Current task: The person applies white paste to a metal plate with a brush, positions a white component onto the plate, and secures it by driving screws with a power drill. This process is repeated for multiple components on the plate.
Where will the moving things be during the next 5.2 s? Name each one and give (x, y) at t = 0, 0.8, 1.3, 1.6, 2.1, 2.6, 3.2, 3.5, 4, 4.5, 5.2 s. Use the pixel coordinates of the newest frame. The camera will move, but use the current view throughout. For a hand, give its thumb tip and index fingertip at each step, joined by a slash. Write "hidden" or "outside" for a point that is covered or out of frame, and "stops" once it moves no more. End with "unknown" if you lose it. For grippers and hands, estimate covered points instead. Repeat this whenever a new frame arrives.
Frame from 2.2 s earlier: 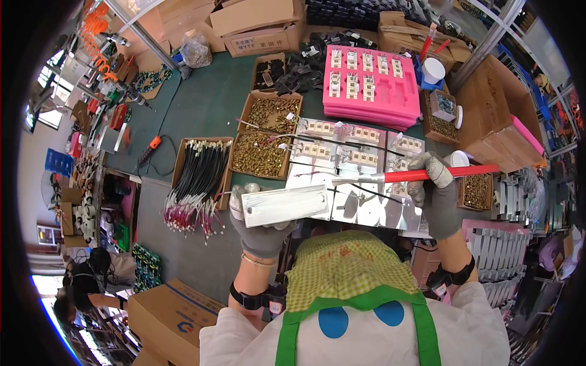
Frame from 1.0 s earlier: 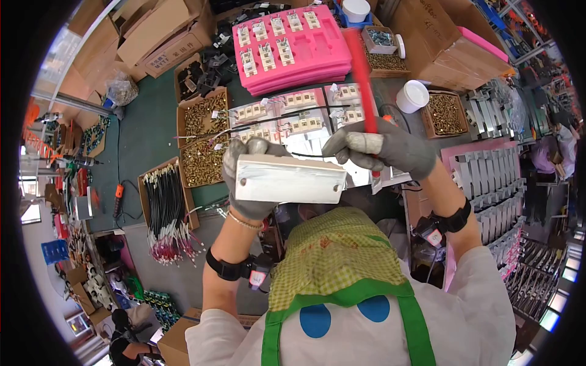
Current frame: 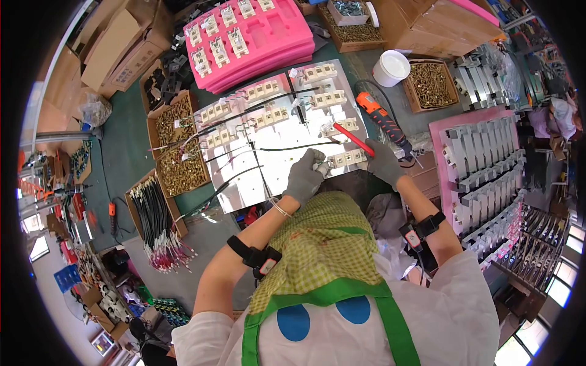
red-handled paste brush: (366, 149) (415, 138) (469, 96) (432, 80) (430, 78) (437, 88) (387, 61) (318, 107) (209, 222) (246, 220) (195, 251)
white power module: (238, 42) (237, 42) (238, 43) (239, 48) (237, 50) (225, 40) (267, 104) (250, 141) (203, 191) (192, 205) (208, 207)
left hand: (324, 164)/(322, 161) (227, 26)/(227, 33) (240, 26)/(243, 27) (242, 53)/(247, 57) (234, 63)/(232, 56) (203, 26)/(213, 30) (219, 84)/(241, 80) (184, 129)/(209, 111) (164, 202)/(164, 190) (186, 215)/(149, 199) (209, 224)/(159, 201)
right hand: (370, 161)/(366, 148) (400, 151)/(407, 130) (461, 82)/(453, 83) (420, 69)/(416, 66) (420, 66)/(413, 69) (439, 83)/(432, 81) (432, 52)/(398, 51) (348, 91)/(322, 91) (232, 250)/(214, 212) (268, 243)/(247, 210) (222, 285)/(194, 233)

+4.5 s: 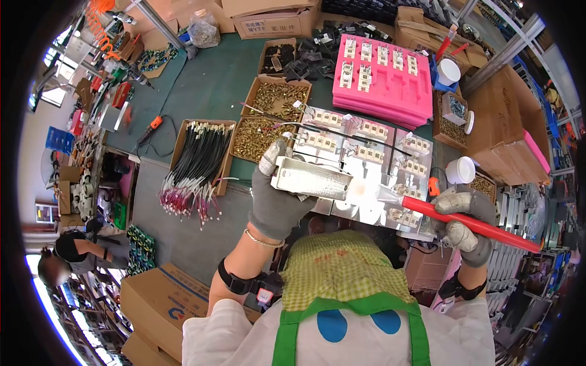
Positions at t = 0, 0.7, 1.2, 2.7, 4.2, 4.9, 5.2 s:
red-handled paste brush: (440, 212) (416, 213) (433, 218) (438, 212) (355, 220) (408, 234) (458, 212)
white power module: (312, 179) (330, 190) (326, 189) (322, 186) (254, 209) (294, 196) (327, 204)
left hand: (318, 184)/(304, 147) (346, 204)/(317, 157) (347, 196)/(325, 170) (344, 193)/(323, 156) (214, 215)/(215, 211) (310, 196)/(289, 183) (311, 169)/(318, 180)
right hand: (451, 228)/(443, 207) (440, 238)/(426, 202) (455, 241)/(442, 211) (457, 228)/(441, 204) (383, 233)/(372, 204) (415, 251)/(406, 222) (456, 204)/(433, 200)

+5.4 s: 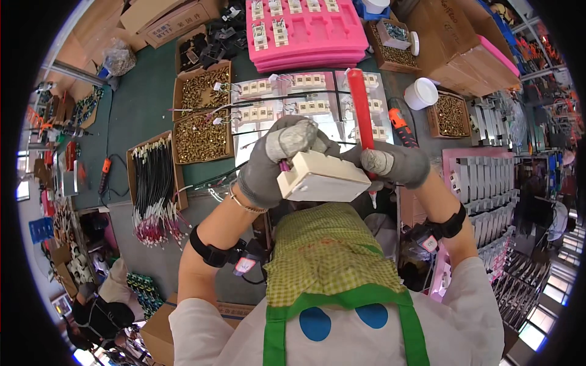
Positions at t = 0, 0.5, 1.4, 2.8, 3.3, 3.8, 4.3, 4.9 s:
red-handled paste brush: (364, 128) (343, 164) (352, 170) (455, 112) (467, 105) (380, 116) (356, 179) (373, 203)
white power module: (280, 33) (280, 33) (280, 33) (293, 18) (313, 64) (268, 136) (226, 172) (232, 178)
left hand: (301, 121)/(293, 157) (296, 164)/(294, 159) (283, 91)/(273, 89) outside/(282, 8) (272, 32)/(293, 53) (194, 111)/(234, 112) (166, 151)/(200, 155) (168, 164)/(205, 158)
right hand: (355, 166)/(341, 176) (336, 182)/(343, 164) (348, 178)/(349, 158) (454, 106)/(447, 105) (477, 106)/(468, 101) (438, 117)/(391, 104) (394, 213)/(357, 166) (394, 239)/(359, 192)

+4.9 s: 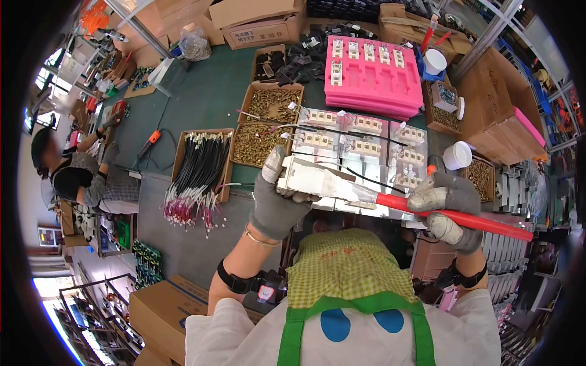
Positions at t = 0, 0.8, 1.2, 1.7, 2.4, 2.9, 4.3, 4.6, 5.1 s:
red-handled paste brush: (423, 209) (453, 201) (440, 190) (456, 189) (435, 189) (456, 182) (394, 167) (387, 175) (386, 173)
white power module: (315, 180) (313, 176) (336, 181) (324, 174) (353, 174) (335, 167) (370, 169) (363, 176) (362, 177)
left hand: (269, 151)/(303, 157) (313, 170)/(308, 159) (347, 182)/(333, 150) (337, 176)/(324, 146) (361, 167)/(354, 142) (349, 169)/(333, 136) (341, 174)/(345, 170) (333, 185)/(342, 176) (330, 187)/(341, 176)
right hand: (433, 231)/(415, 203) (477, 218)/(456, 197) (452, 207)/(433, 185) (467, 194)/(448, 179) (454, 200)/(432, 182) (475, 189)/(454, 175) (389, 177)/(395, 171) (379, 184)/(383, 177) (380, 183)/(382, 175)

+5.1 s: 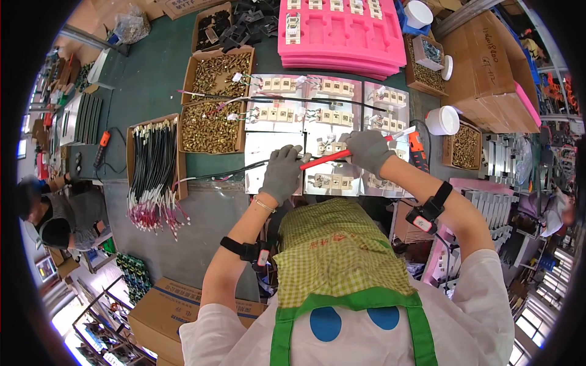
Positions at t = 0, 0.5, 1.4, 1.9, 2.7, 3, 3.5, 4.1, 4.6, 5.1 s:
red-handled paste brush: (362, 149) (367, 155) (493, 146) (474, 143) (477, 158) (492, 147) (473, 159) (466, 201) (445, 220) (475, 217)
white power module: (293, 28) (293, 28) (295, 26) (283, 45) (305, 38) (329, 33) (371, 136) (321, 169) (317, 182) (326, 184)
left hand: (295, 171)/(307, 156) (292, 145)/(299, 129) (290, 14)/(294, 18) (272, 62)/(279, 67) (302, 30)/(303, 35) (309, 2)/(317, 14) (343, 79)/(361, 85) (289, 136)/(314, 118) (303, 185)/(299, 133) (315, 166)/(306, 140)
right hand: (354, 161)/(356, 151) (356, 155)/(352, 142) (491, 134)/(485, 134) (473, 133)/(465, 133) (482, 159)/(476, 151) (502, 157)/(494, 144) (493, 173)/(460, 143) (483, 217)/(459, 181) (457, 235)/(438, 201) (494, 238)/(469, 197)

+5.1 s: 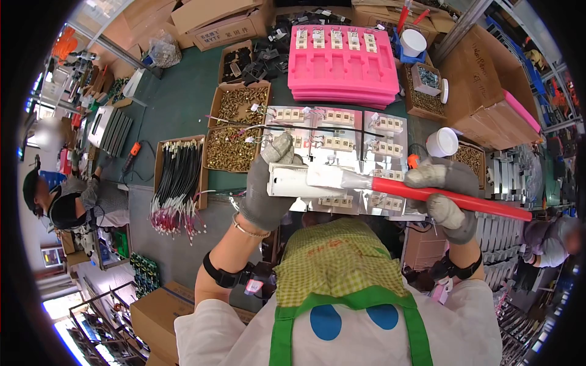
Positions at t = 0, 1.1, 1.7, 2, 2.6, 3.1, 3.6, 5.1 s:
red-handled paste brush: (417, 191) (416, 186) (440, 169) (435, 167) (346, 110) (282, 207) (286, 197) (430, 177)
white power module: (307, 181) (334, 178) (349, 161) (360, 150) (301, 169) (262, 211) (261, 196) (284, 175)
left hand: (295, 164)/(291, 147) (299, 141)/(308, 152) (334, 154)/(323, 134) (331, 142)/(321, 125) (289, 139)/(292, 142) (237, 192)/(239, 188) (247, 186)/(242, 180) (320, 63)/(317, 60)
right hand: (436, 205)/(413, 177) (433, 196)/(410, 168) (459, 172)/(436, 158) (443, 175)/(422, 153) (340, 168)/(329, 173) (275, 222)/(284, 204) (276, 208)/(284, 195) (426, 173)/(427, 144)

